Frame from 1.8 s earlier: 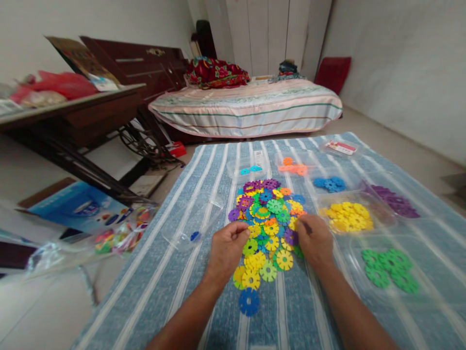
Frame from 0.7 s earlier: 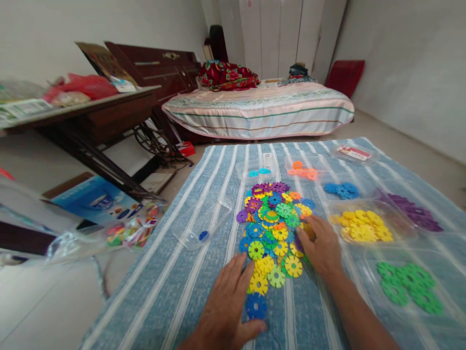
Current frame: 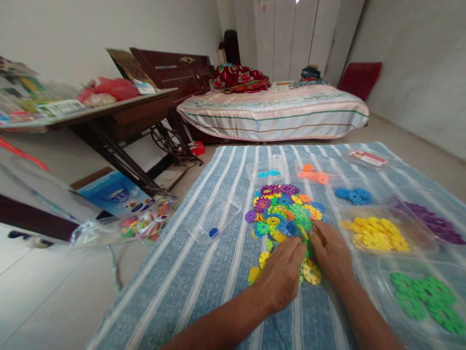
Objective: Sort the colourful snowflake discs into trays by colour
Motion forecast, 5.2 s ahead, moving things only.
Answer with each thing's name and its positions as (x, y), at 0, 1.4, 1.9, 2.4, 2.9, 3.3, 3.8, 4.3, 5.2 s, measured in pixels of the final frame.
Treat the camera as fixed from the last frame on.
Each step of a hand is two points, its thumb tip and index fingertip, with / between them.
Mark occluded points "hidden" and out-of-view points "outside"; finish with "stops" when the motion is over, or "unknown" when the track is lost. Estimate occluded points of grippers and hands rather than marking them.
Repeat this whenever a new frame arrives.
small dark blue snowflake disc: hidden (249, 233) (218, 231) (218, 231) (218, 231) (218, 231) (218, 231) hidden hidden
small dark blue snowflake disc: hidden hidden hidden hidden hidden (277, 232) (277, 233) (224, 217) (214, 227)
left hand: (297, 269)/(306, 248) (246, 234)/(245, 239) (208, 225)/(212, 226) (261, 238)/(261, 241) (270, 243)/(268, 243) (277, 240)/(274, 234) (272, 245)/(273, 242) (222, 215)/(225, 218) (270, 255)/(269, 252)

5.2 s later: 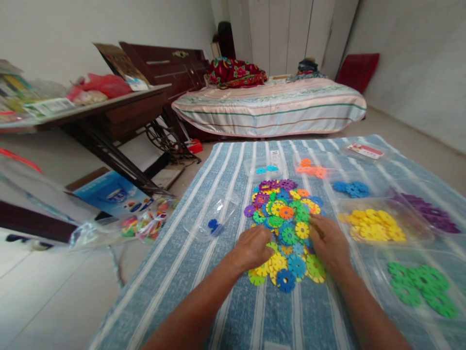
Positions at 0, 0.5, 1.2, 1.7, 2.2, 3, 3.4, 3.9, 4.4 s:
lime green snowflake disc: (272, 248) (246, 222) (229, 209) (229, 210) (229, 210) (229, 210) hidden hidden hidden
lime green snowflake disc: (315, 267) (315, 267) (315, 267) (315, 267) (317, 268) (225, 207) (230, 208) stops
left hand: (269, 250)/(268, 247) (244, 220)/(244, 220) (222, 208)/(227, 207) (280, 247)/(279, 253) (314, 265)/(311, 267) (217, 202)/(219, 204) (224, 212)/(230, 210) (221, 210)/(222, 206) (222, 208)/(225, 203)

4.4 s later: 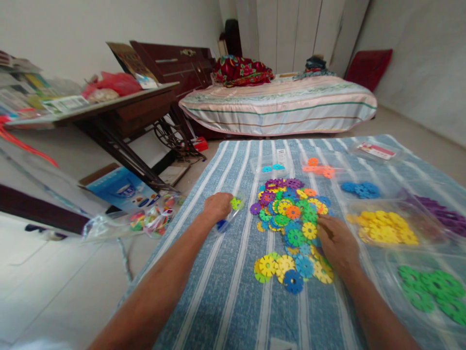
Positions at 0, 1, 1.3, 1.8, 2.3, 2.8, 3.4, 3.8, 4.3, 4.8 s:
lime green snowflake disc: (262, 272) (262, 272) (262, 272) (262, 272) (262, 272) (258, 270) (240, 241) (227, 201) hidden hidden
left hand: (228, 204)/(231, 199) (229, 207)/(236, 204) (230, 207)/(236, 204) (233, 208)/(234, 208) (261, 278)/(258, 266) (256, 268)/(261, 265) (237, 240)/(240, 237) (221, 198)/(224, 195) (223, 204)/(230, 201) (223, 206)/(231, 206)

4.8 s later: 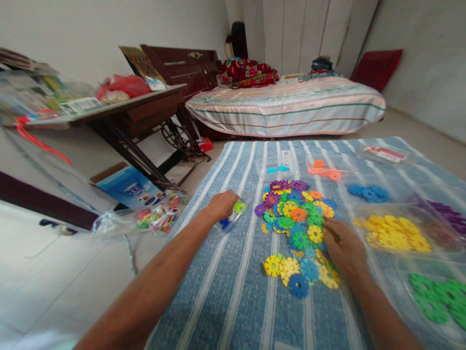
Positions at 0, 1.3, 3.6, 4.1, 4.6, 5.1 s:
yellow snowflake disc: (273, 265) (274, 264) (373, 217) hidden hidden hidden
lime green snowflake disc: hidden hidden hidden (279, 256) (265, 250) (238, 206)
left hand: (228, 206)/(236, 206) (261, 266)/(261, 274) (354, 221)/(355, 214) (269, 258)/(278, 255) (260, 244)/(262, 246) (234, 203)/(238, 204)

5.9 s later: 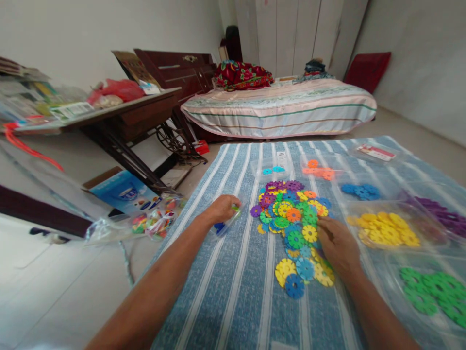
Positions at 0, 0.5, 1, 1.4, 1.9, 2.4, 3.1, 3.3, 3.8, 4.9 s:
light blue snowflake disc: (305, 268) (305, 268) (305, 268) (305, 268) (305, 268) (304, 268) (306, 268) (295, 239) (266, 169) (266, 169)
left hand: (232, 212)/(241, 210) (232, 211)/(238, 210) (280, 237)/(278, 242) (307, 272)/(304, 261) (295, 265)/(298, 260) (301, 273)/(299, 268) (304, 272)/(301, 269) (295, 238)/(292, 235) (270, 153)/(266, 157) (292, 283)/(291, 271)

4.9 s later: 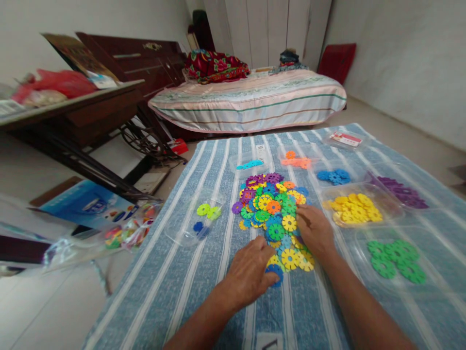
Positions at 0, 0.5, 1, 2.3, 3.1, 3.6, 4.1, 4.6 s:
large blue snowflake disc: (275, 274) (262, 264) (322, 172) hidden hidden hidden hidden hidden
yellow snowflake disc: hidden hidden hidden (268, 263) (268, 263) (264, 262) (336, 199) hidden
left hand: (274, 277)/(273, 266) (263, 261)/(258, 266) (313, 174)/(313, 168) (262, 249)/(258, 253) (282, 228)/(279, 234) (261, 265)/(259, 261) (320, 211)/(316, 205) (267, 271)/(264, 264)

